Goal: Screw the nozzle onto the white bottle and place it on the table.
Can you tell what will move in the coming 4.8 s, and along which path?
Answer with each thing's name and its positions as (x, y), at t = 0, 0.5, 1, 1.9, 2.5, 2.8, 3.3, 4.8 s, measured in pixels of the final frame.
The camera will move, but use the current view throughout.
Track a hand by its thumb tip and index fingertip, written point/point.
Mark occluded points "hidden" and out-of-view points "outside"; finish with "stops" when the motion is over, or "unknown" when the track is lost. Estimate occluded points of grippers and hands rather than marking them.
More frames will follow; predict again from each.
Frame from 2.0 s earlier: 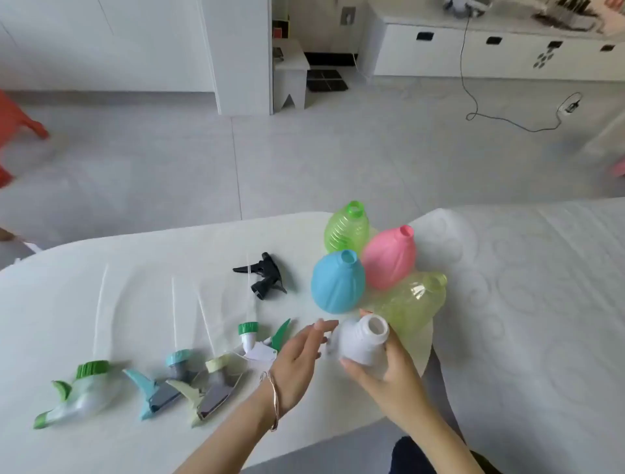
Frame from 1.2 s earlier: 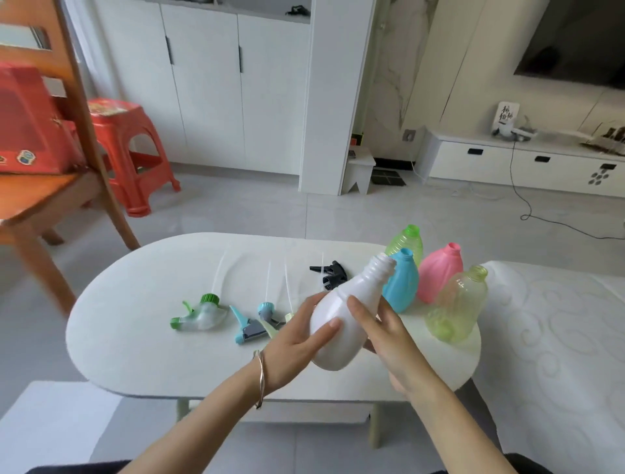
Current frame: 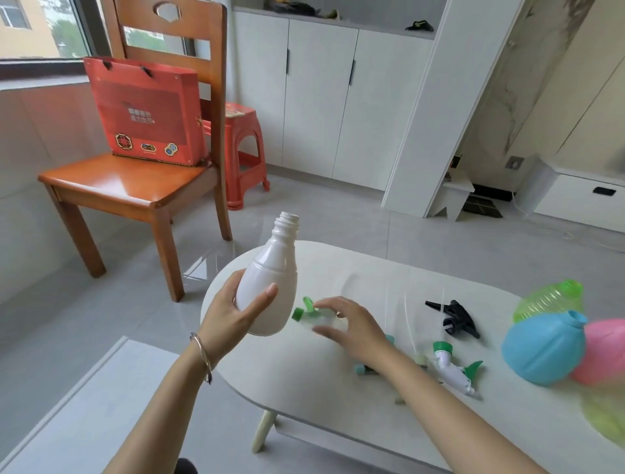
white bottle: (269, 283) (286, 293) (304, 312) (345, 310) (347, 305) (348, 307) (346, 300) (341, 310)
clear nozzle with green collar: (318, 315) (442, 245) (430, 250) (448, 281) (447, 283) (447, 282) (451, 283) (402, 223)
left hand: (272, 287)/(267, 271) (298, 297)/(284, 282) (316, 324)/(299, 290) (320, 290)/(334, 298) (322, 286)/(331, 285) (325, 292)/(328, 277) (338, 313)/(325, 267) (336, 320)/(336, 289)
right hand: (312, 325)/(311, 307) (446, 244)/(431, 236) (426, 251)/(410, 246) (423, 303)/(420, 283) (426, 300)/(420, 286) (422, 298)/(420, 286) (427, 295)/(425, 285) (390, 241)/(372, 239)

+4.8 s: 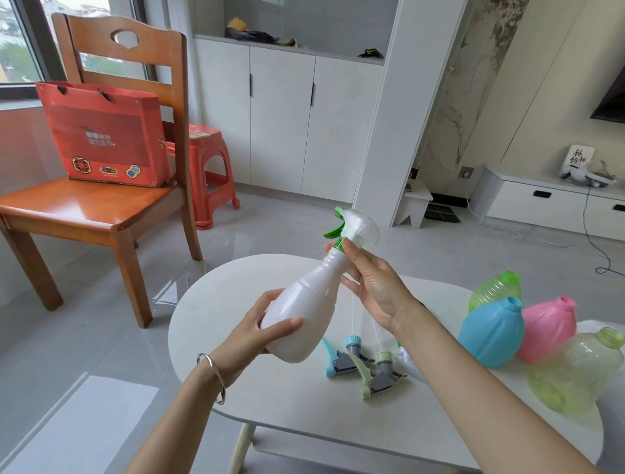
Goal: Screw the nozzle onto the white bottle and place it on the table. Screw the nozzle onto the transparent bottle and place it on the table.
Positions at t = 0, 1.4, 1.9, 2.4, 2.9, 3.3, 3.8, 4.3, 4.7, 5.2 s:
white bottle: (305, 313) (238, 260) stops
transparent yellowish bottle: (576, 371) (576, 371) (576, 371) (576, 371) (576, 371) (576, 371) (592, 375) (517, 345) (362, 315) (320, 306)
clear nozzle with green collar: (353, 228) (242, 204) stops
left hand: (298, 320)/(300, 293) (232, 255)/(231, 240) (215, 254)/(209, 243) (307, 263)/(302, 250) (473, 300)/(457, 289) (487, 316)/(485, 311) (553, 329)/(544, 322) (529, 381)/(497, 326) (373, 344)/(353, 296) (330, 329)/(314, 292)
right hand: (343, 244)/(329, 244) (236, 262)/(248, 239) (248, 251)/(265, 230) (399, 248)/(407, 222) (527, 308)/(535, 285) (513, 318)/(526, 295) (576, 354)/(596, 332) (535, 333)/(525, 316) (401, 374)/(398, 344) (372, 388)/(368, 364)

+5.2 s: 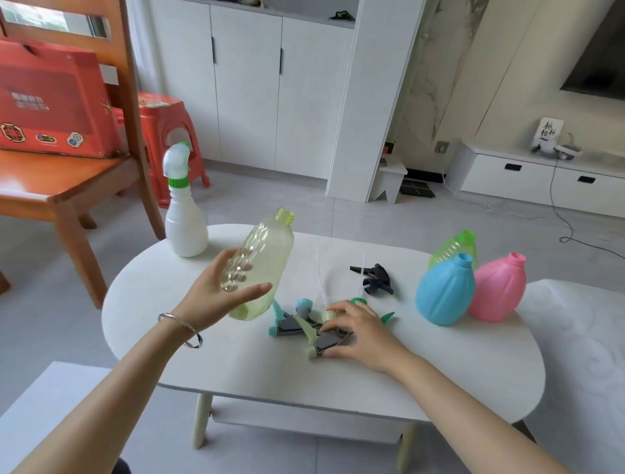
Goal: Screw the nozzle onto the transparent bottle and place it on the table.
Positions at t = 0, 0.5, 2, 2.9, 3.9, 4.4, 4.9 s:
transparent yellowish bottle: (259, 266) (237, 263) (262, 273) (280, 257) (283, 258) (274, 257) (239, 234)
grey and pale green nozzle: (325, 337) (389, 241) (350, 218) (364, 215) (363, 219) (347, 195) (312, 174)
left hand: (267, 288)/(256, 253) (250, 287)/(227, 249) (245, 271)/(251, 250) (264, 279)/(261, 240) (257, 258)/(252, 228) (250, 249)/(260, 250) (221, 236)/(220, 222)
right hand: (320, 350)/(319, 328) (390, 234)/(377, 236) (332, 249)/(329, 237) (343, 237)/(344, 232) (344, 234)/(343, 231) (331, 218)/(328, 211) (291, 196)/(297, 192)

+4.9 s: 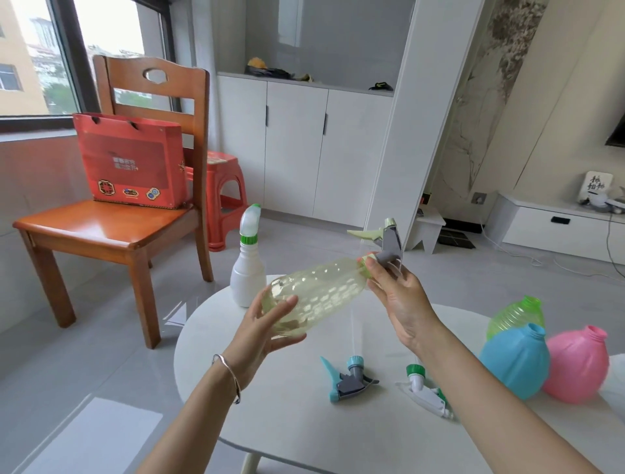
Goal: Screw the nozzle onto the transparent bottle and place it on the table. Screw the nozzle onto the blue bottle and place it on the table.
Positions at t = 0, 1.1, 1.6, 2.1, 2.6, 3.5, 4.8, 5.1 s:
transparent yellowish bottle: (314, 295) (284, 282) stops
blue bottle: (516, 361) (516, 361) (516, 361) (516, 361) (516, 361) (495, 358) (294, 326) (284, 319)
grey and pale green nozzle: (387, 244) (294, 230) stops
left hand: (301, 298)/(292, 281) (254, 275)/(235, 259) (251, 273)/(243, 257) (249, 284)/(228, 263) (313, 307)/(291, 278) (511, 346)/(494, 340) (313, 363)/(297, 310) (294, 352)/(278, 302)
right hand: (364, 262)/(369, 258) (273, 289)/(291, 264) (271, 290)/(290, 264) (278, 287)/(304, 258) (403, 289)/(424, 246) (523, 374)/(538, 347) (347, 381)/(351, 347) (332, 397)/(334, 370)

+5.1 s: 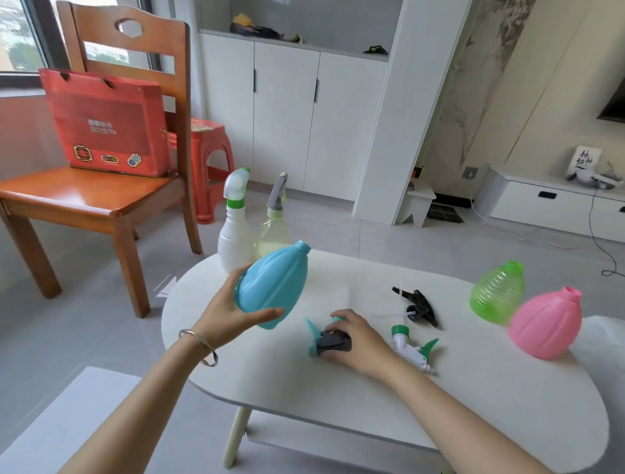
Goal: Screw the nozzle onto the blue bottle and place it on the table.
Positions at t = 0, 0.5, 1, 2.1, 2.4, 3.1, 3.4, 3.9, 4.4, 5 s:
blue bottle: (272, 283) (268, 285) (280, 287) (335, 286) (340, 287) (337, 290) (327, 299) (285, 273) (227, 259) (218, 285)
grey and blue nozzle: (330, 338) (394, 253) (411, 255) (413, 254) (415, 264) (410, 259) (395, 252) (343, 211) (254, 199) (216, 225)
left hand: (281, 311)/(265, 264) (274, 309)/(259, 268) (286, 313)/(275, 270) (324, 276)/(325, 271) (335, 292)/(328, 261) (332, 300)/(323, 260) (319, 283)/(325, 280) (265, 259)/(279, 250) (190, 244)/(209, 233) (188, 263)/(201, 261)
right hand: (319, 356)/(322, 332) (406, 242)/(385, 246) (398, 252)/(386, 249) (389, 269)/(389, 264) (392, 270)/(392, 270) (387, 266)/(386, 268) (379, 264)/(375, 263) (318, 235)/(322, 232) (203, 263)/(230, 229) (201, 287)/(220, 252)

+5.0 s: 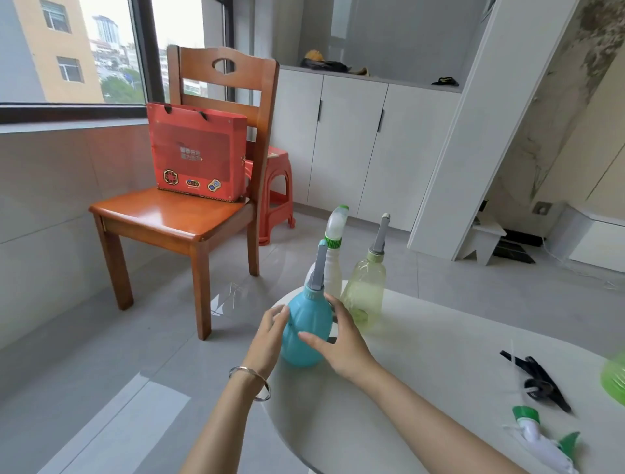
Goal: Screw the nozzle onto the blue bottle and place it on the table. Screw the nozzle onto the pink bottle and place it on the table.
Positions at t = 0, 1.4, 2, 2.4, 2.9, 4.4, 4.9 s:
pink bottle: outside outside outside outside outside (497, 381) (480, 367)
black nozzle: (538, 381) (538, 381) (538, 381) (538, 381) (538, 381) (524, 373) (518, 375)
left hand: (288, 306)/(296, 303) (364, 310)/(338, 269) outside outside outside (513, 416)/(479, 354) (505, 403)/(462, 342)
right hand: (300, 334)/(317, 296) (440, 342)/(458, 296) outside outside outside (528, 368)/(527, 373) (512, 373)/(524, 381)

